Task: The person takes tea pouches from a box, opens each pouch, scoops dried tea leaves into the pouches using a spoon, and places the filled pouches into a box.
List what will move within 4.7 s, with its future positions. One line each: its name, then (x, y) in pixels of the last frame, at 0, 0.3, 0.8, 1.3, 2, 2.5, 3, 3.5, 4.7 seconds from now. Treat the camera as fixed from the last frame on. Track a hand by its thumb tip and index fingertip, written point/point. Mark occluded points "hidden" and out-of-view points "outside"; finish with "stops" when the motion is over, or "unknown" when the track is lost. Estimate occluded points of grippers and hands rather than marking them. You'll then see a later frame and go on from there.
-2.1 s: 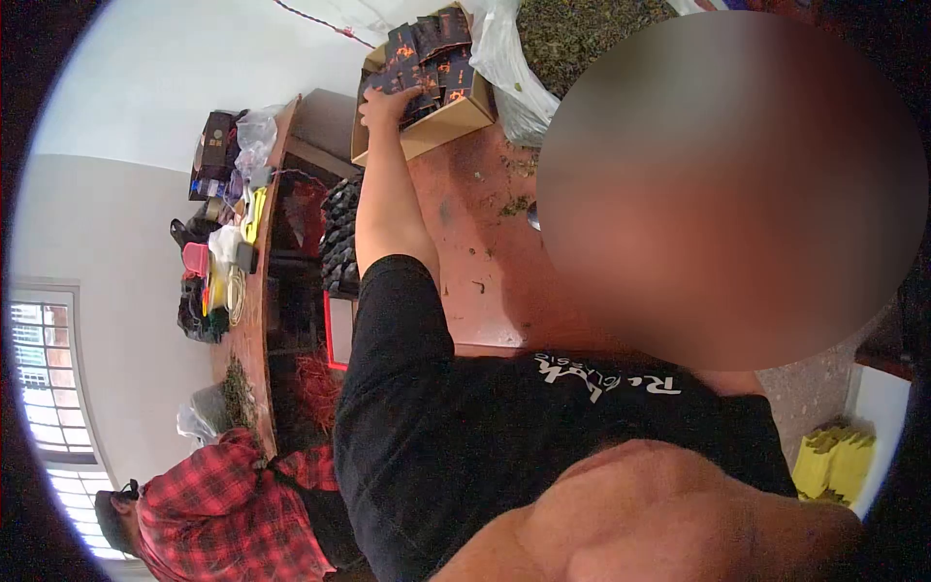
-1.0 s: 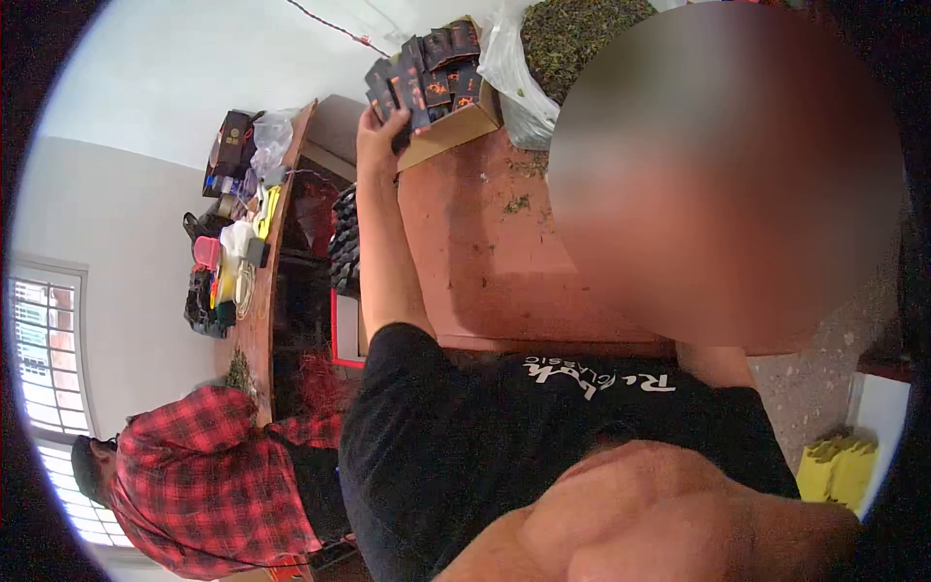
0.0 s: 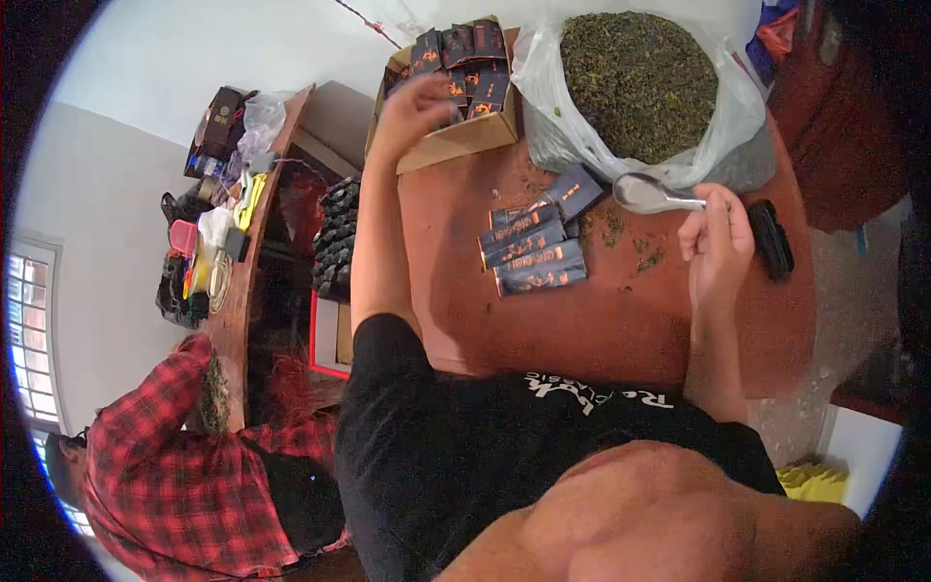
metal spoon: (655, 195) (649, 196) (647, 198) (640, 202) (640, 201) (633, 203) (630, 206) (628, 203) (614, 220)
bunch of black and orange tea pouches: (471, 42) (471, 42) (481, 46) (466, 44) (518, 202) (504, 206) (509, 203) (497, 179) (497, 179)
black and orange tea pouch: hidden hidden hidden hidden hidden hidden hidden (487, 244) (545, 212)
left hand: (453, 112)/(445, 80) (475, 74)/(479, 31) (468, 61)/(483, 43) (447, 57)/(463, 37) (494, 225)/(507, 201) (468, 238)/(481, 194) (476, 228)/(469, 199) (477, 211)/(460, 188) (545, 231)/(541, 179)
right hand: (717, 196)/(698, 187) (714, 195)/(695, 188) (711, 192)/(692, 188) (704, 196)/(684, 194) (706, 199)/(686, 192) (698, 196)/(676, 190) (692, 196)/(672, 190) (690, 195)/(670, 188) (666, 238)/(651, 222)

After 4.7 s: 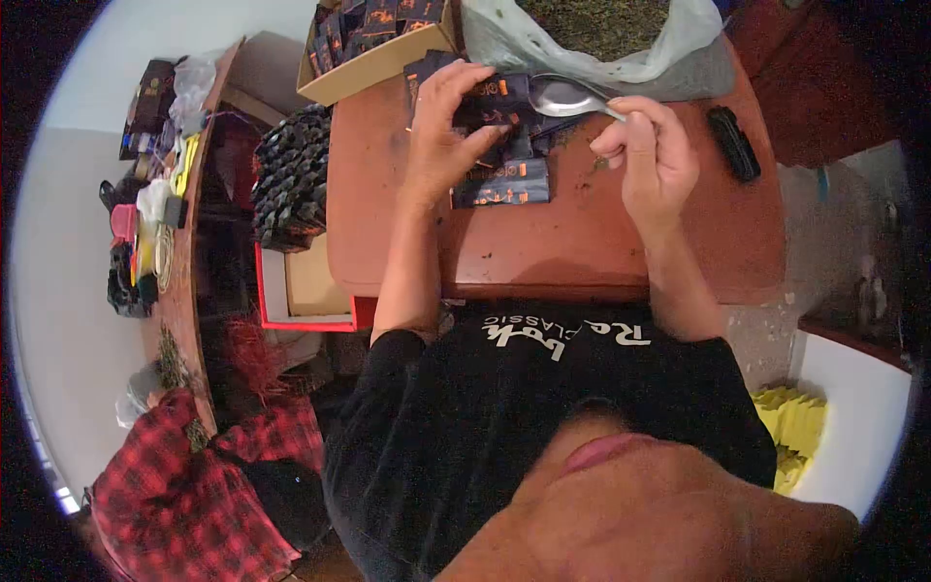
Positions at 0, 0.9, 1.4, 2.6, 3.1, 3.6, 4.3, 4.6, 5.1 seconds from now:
metal spoon: (570, 99) (552, 100) hidden (574, 125) (635, 70) outside (587, 11) (602, 7) (620, 6)
black and orange tea pouch: (492, 106) (514, 108) (532, 117) (534, 135) (536, 91) (483, 73) (499, 77) (504, 73) (522, 68)
left hand: (493, 129)/(486, 71) (513, 132)/(502, 86) (533, 144)/(525, 86) (521, 156)/(528, 103) (530, 114)/(519, 62) (503, 93)/(476, 50) (511, 97)/(486, 55) (518, 93)/(492, 55) (528, 89)/(503, 54)
right hand: (630, 116)/(612, 101) (580, 126)/(566, 107) (597, 112)/(580, 98) (639, 119)/(614, 111) (718, 78)/(690, 60) outside outside outside outside

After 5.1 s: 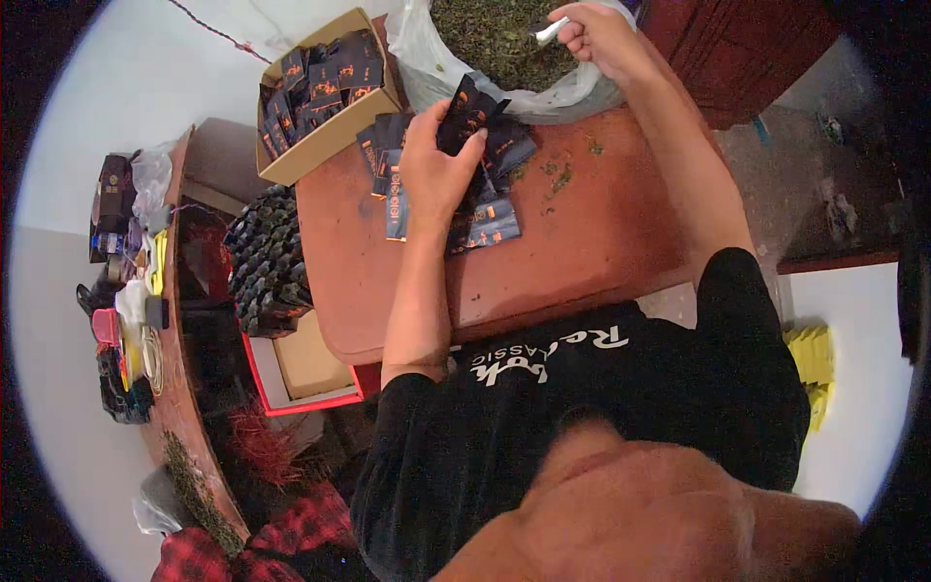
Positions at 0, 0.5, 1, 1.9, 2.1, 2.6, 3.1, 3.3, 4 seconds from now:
metal spoon: (541, 35) (526, 60) (520, 61) (513, 64) (522, 59) (533, 48) (517, 78) (520, 79) (527, 81)
right hand: (567, 5)/(553, 19) (547, 24)/(532, 38) (505, 82)/(501, 74) (532, 40)/(521, 48) (548, 33)/(535, 38) (563, 13)/(549, 30) (525, 39)/(516, 51) (497, 87)/(499, 79) (537, 51)/(538, 53)

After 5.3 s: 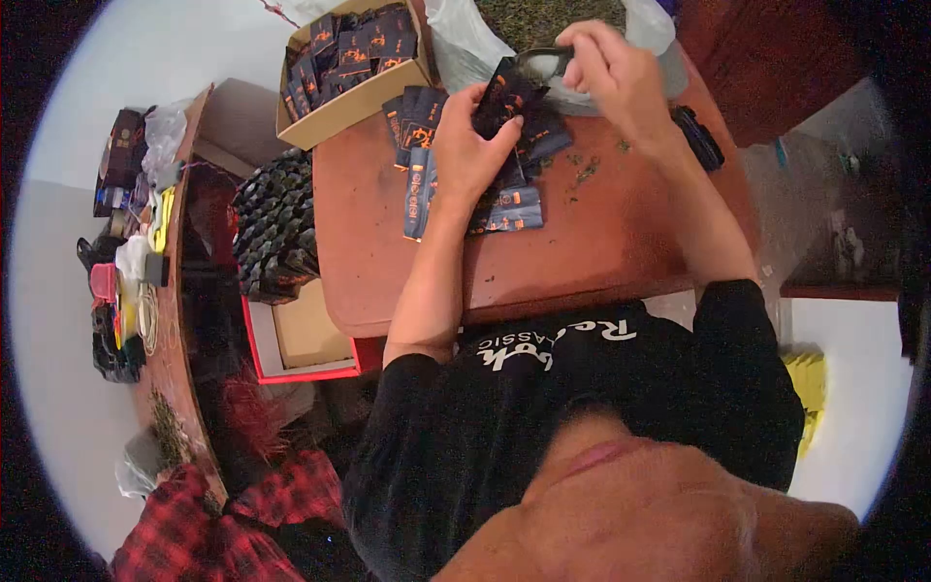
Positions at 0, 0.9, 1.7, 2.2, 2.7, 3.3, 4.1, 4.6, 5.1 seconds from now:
metal spoon: (548, 60) (634, 69) (623, 77) (620, 81) (613, 84) (600, 95) (596, 133) (598, 126) (602, 136)
black and orange tea pouch: (506, 99) (335, 143) (295, 284) (296, 284) hidden hidden hidden hidden hidden
black and orange tea pouch: (417, 194) (417, 194) (417, 194) (417, 194) (417, 194) (409, 192) (524, 147) (525, 149) (532, 158)
left hand: (516, 121)/(485, 89) (362, 177)/(315, 158) (308, 279)/(285, 288) (311, 280)/(283, 288) (314, 282)/(289, 280) (435, 221)/(389, 183) (534, 172)/(528, 121) (527, 169)/(517, 127) (538, 179)/(535, 135)
right hand: (579, 46)/(565, 41) (685, 81)/(668, 66) (673, 81)/(657, 70) (666, 83)/(651, 74) (659, 86)/(646, 77) (657, 93)/(635, 80) (630, 121)/(604, 118) (632, 137)/(612, 125) (629, 135)/(604, 130)

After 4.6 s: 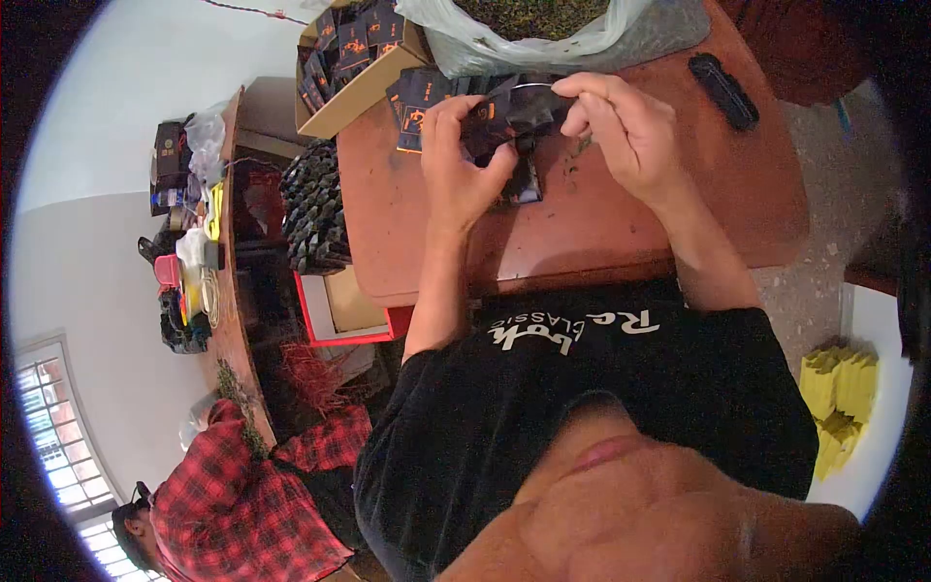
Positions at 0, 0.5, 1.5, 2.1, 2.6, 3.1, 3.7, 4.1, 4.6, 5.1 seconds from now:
metal spoon: (541, 90) (553, 100) (563, 87) (525, 66) outside outside outside (525, 25) (501, 9) (547, 0)
black and orange tea pouch: (509, 119) (519, 128) (524, 95) (499, 88) (469, 86) (468, 83) (481, 81) stops
left hand: (500, 143)/(478, 103) (515, 152)/(500, 107) (528, 116)/(508, 69) (499, 113)/(470, 76) (482, 97)/(446, 72) (478, 96)/(444, 74) (486, 97)/(453, 73) stops
right hand: (584, 97)/(561, 86) (582, 94)/(560, 92) (595, 81)/(569, 71) (568, 87)/(548, 70) outside outside outside outside outside outside/(546, 4)

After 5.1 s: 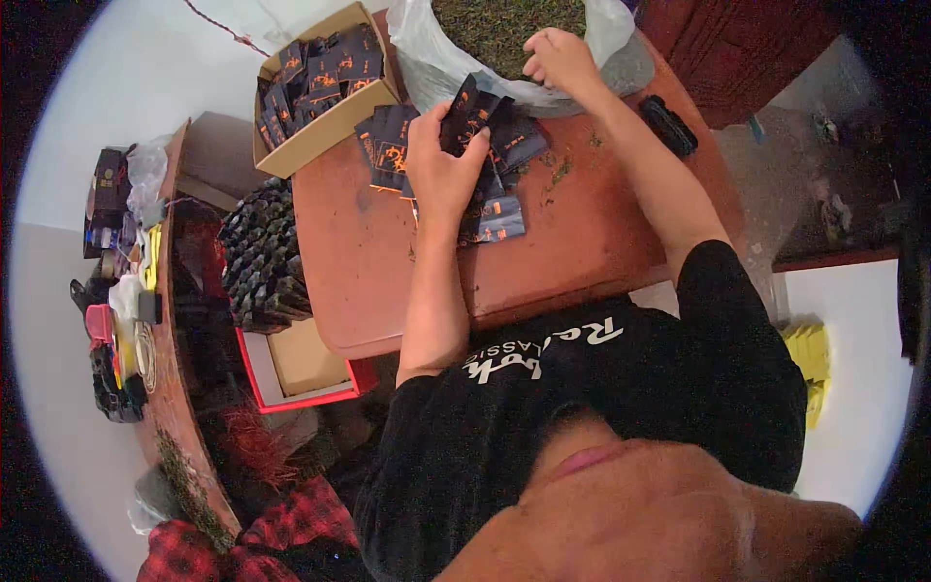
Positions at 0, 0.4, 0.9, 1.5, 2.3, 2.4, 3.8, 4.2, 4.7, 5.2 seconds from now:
metal spoon: (539, 48) (548, 48) (549, 51) (537, 56) (530, 50) (544, 44) (532, 55) (506, 78) (538, 45) (526, 78)
right hand: (533, 41)/(528, 52) (563, 23)/(550, 29) (564, 26)/(550, 32) (558, 15)/(547, 34) (555, 18)/(550, 23) (566, 15)/(560, 18) (563, 17)/(553, 34) (523, 61)/(510, 56) (579, 31)/(560, 23) (548, 53)/(537, 55)

